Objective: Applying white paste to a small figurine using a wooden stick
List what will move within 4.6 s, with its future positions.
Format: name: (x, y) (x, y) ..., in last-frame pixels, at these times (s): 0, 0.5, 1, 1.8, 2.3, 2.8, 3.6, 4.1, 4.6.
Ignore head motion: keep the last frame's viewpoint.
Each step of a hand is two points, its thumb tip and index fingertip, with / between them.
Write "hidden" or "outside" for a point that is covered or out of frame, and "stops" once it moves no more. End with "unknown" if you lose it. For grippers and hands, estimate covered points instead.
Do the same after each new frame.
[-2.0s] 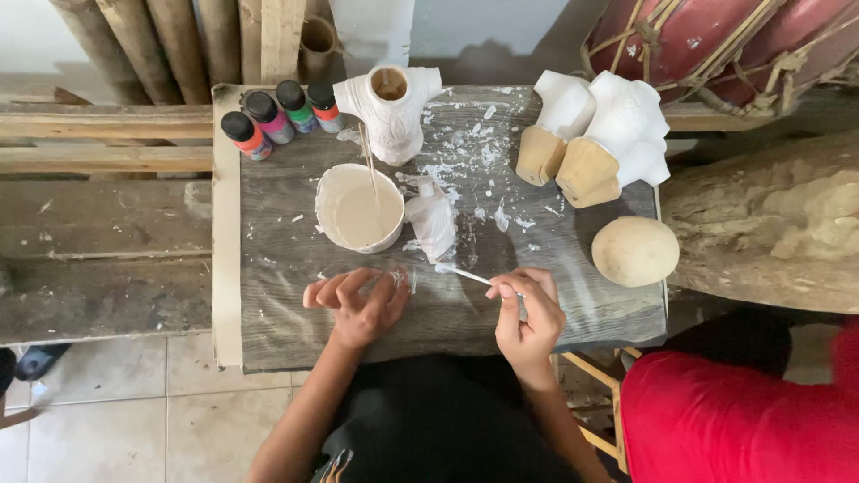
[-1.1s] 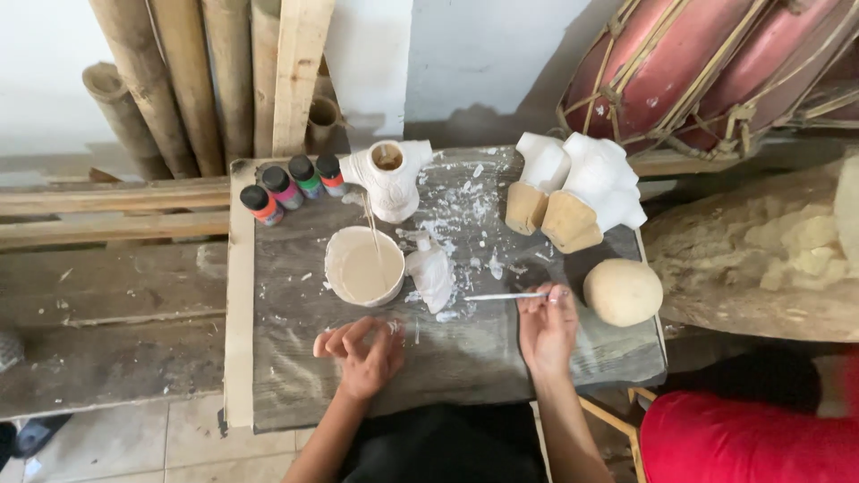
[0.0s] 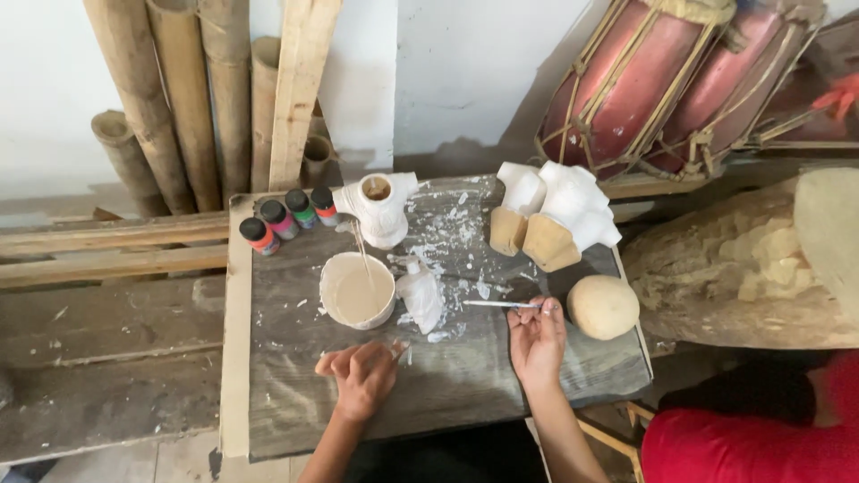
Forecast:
thin white applicator stick: (506, 305) (507, 301) (507, 304) (510, 303) (511, 304) (508, 299) (459, 282) (417, 268) (456, 268)
left hand: (390, 353)/(400, 351) (387, 358)/(394, 356) (401, 353)/(403, 350) (385, 349)/(382, 349) (392, 341)/(395, 349) (399, 340)/(391, 358) (390, 367)/(383, 354) (394, 350)/(390, 356) (395, 351)/(392, 352)
right hand: (549, 304)/(540, 308) (550, 299)/(539, 306) (548, 301)/(537, 307) (554, 299)/(540, 304) (553, 299)/(542, 305) (550, 296)/(539, 301) (368, 292)/(363, 296) (447, 251)/(434, 258) (499, 251)/(487, 262)

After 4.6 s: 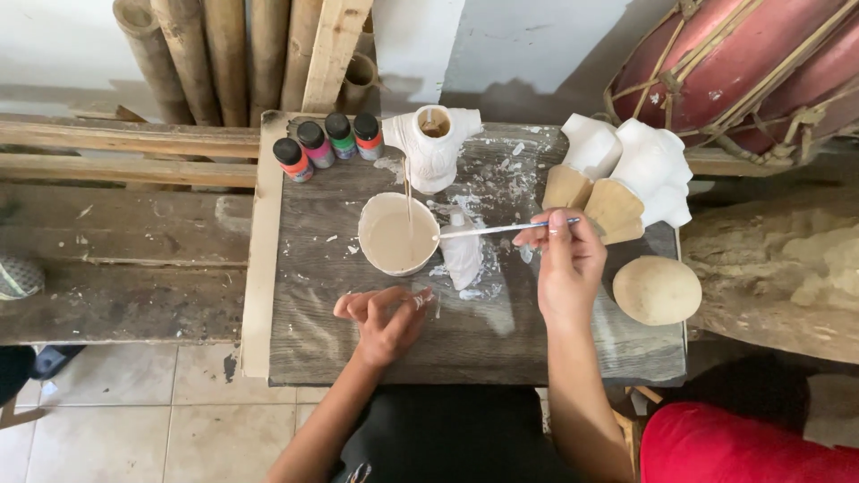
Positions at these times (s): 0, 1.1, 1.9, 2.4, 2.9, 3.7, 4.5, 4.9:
thin white applicator stick: (507, 228) (524, 287) (514, 296) (499, 309) (499, 312) (508, 305) (511, 303) (515, 298)
right hand: (560, 216)/(544, 226) (564, 286)/(546, 289) (546, 295)/(528, 298) (516, 314)/(502, 313) (518, 321)/(503, 318) (532, 314)/(515, 313) (535, 310)/(520, 307) (539, 307)/(524, 303)

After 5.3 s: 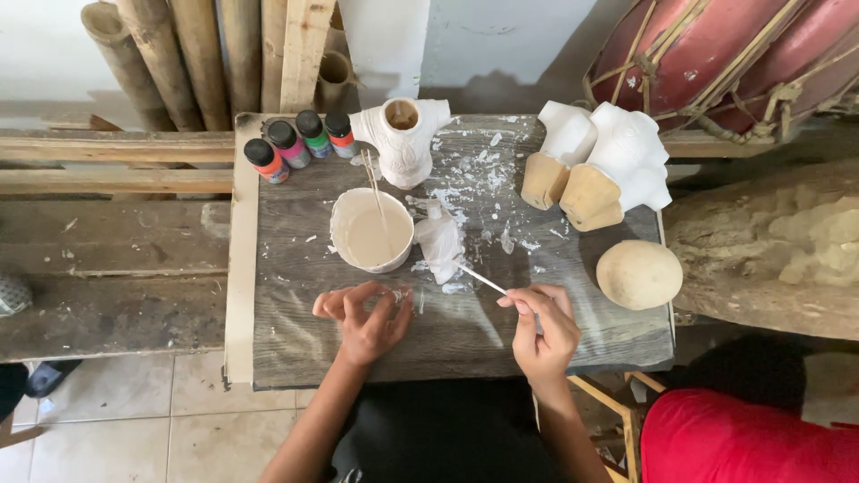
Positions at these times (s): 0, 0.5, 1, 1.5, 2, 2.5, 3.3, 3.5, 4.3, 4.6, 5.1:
thin white applicator stick: (494, 286) (486, 297) (495, 286) (494, 285) (497, 279) (502, 267) (506, 270) (502, 268) (497, 277) (494, 282) (490, 268)
right hand: (521, 297)/(505, 293) (506, 300)/(493, 300) (522, 291)/(507, 293) (518, 281)/(505, 285) (527, 288)/(510, 287) (532, 278)/(515, 275) (535, 276)/(520, 276) (532, 279)/(515, 278) (527, 290)/(509, 287) (524, 290)/(506, 289) (523, 283)/(506, 281)

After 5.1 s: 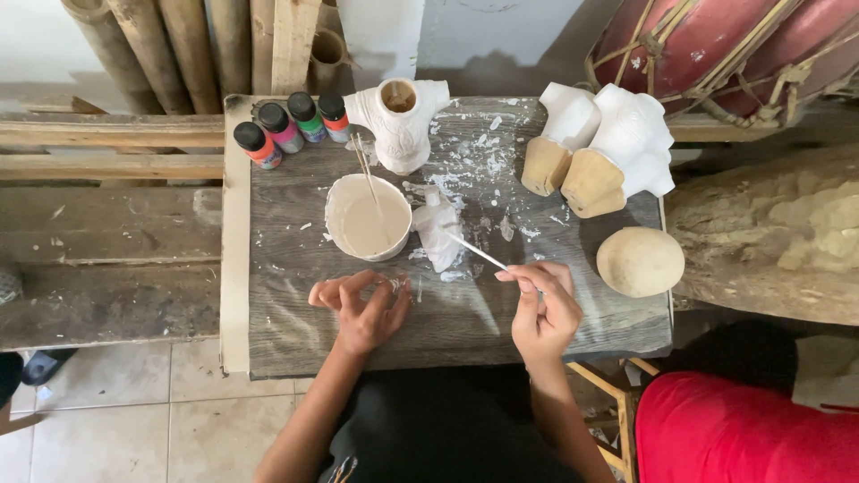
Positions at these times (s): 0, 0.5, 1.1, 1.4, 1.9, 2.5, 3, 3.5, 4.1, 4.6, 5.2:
thin white applicator stick: (490, 259) (487, 254) (498, 232) (496, 231) (502, 224) (496, 235) (497, 237) (496, 235) (495, 231) (507, 227) (507, 225)
right hand: (524, 274)/(505, 271) (522, 266)/(506, 263) (535, 235)/(516, 239) (534, 227)/(517, 233) (541, 218)/(524, 224) (534, 231)/(515, 236) (538, 236)/(519, 240) (536, 233)/(517, 235) (537, 227)/(516, 232) (548, 227)/(529, 231) (549, 225)/(530, 227)

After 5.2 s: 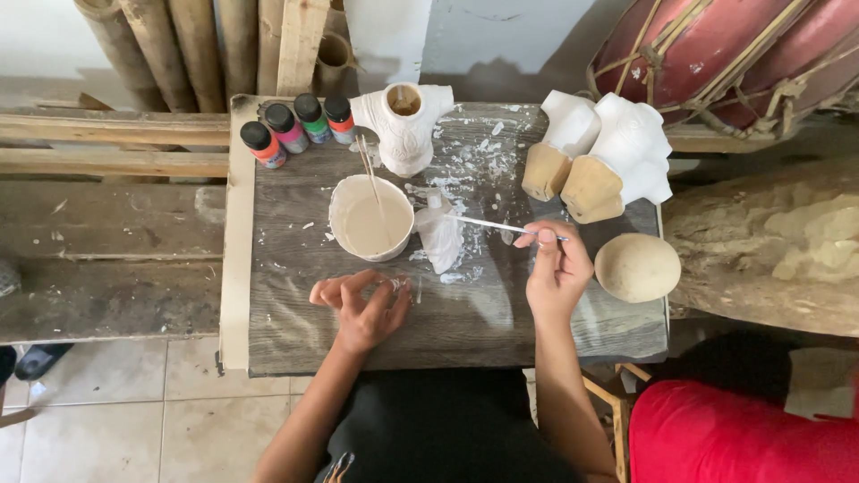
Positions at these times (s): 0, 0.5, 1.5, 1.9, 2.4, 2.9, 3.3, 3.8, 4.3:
thin white applicator stick: (507, 228) (506, 230) (492, 253) (509, 226) (515, 232) (495, 249) (501, 256) (511, 242) (513, 243)
right hand: (549, 229)/(530, 231) (541, 231)/(524, 235) (526, 252)/(508, 255) (545, 226)/(526, 228) (556, 236)/(537, 238) (532, 252)/(513, 253) (533, 264)/(515, 263) (551, 247)/(531, 249) (553, 246)/(532, 248)

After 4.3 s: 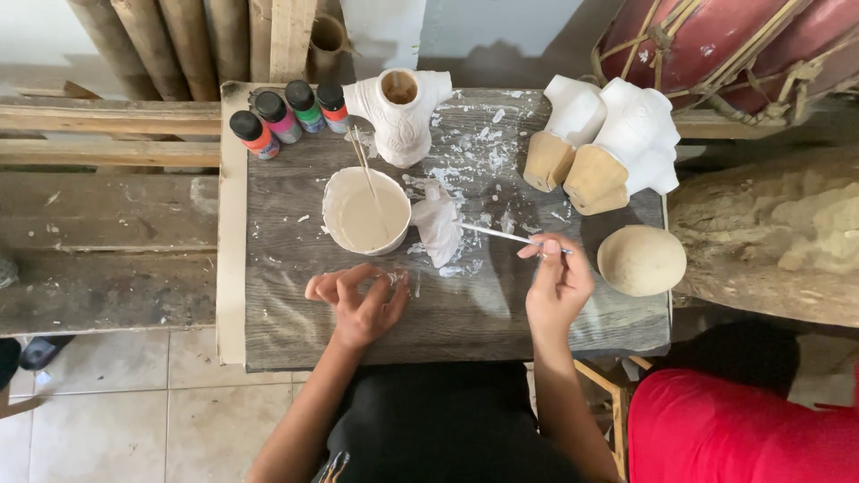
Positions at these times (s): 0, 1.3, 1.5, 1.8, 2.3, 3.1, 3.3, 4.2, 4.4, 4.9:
thin white applicator stick: (514, 237) (506, 252) (515, 240) (516, 249) (516, 246) (515, 248) (509, 252) (490, 276) (507, 263) (511, 255)
right hand: (555, 241)/(534, 242) (547, 252)/(526, 256) (554, 243)/(534, 244) (554, 248)/(536, 250) (554, 248)/(536, 250) (550, 249)/(533, 253) (547, 259)/(527, 261) (520, 276)/(505, 280) (546, 269)/(525, 273) (544, 260)/(526, 263)

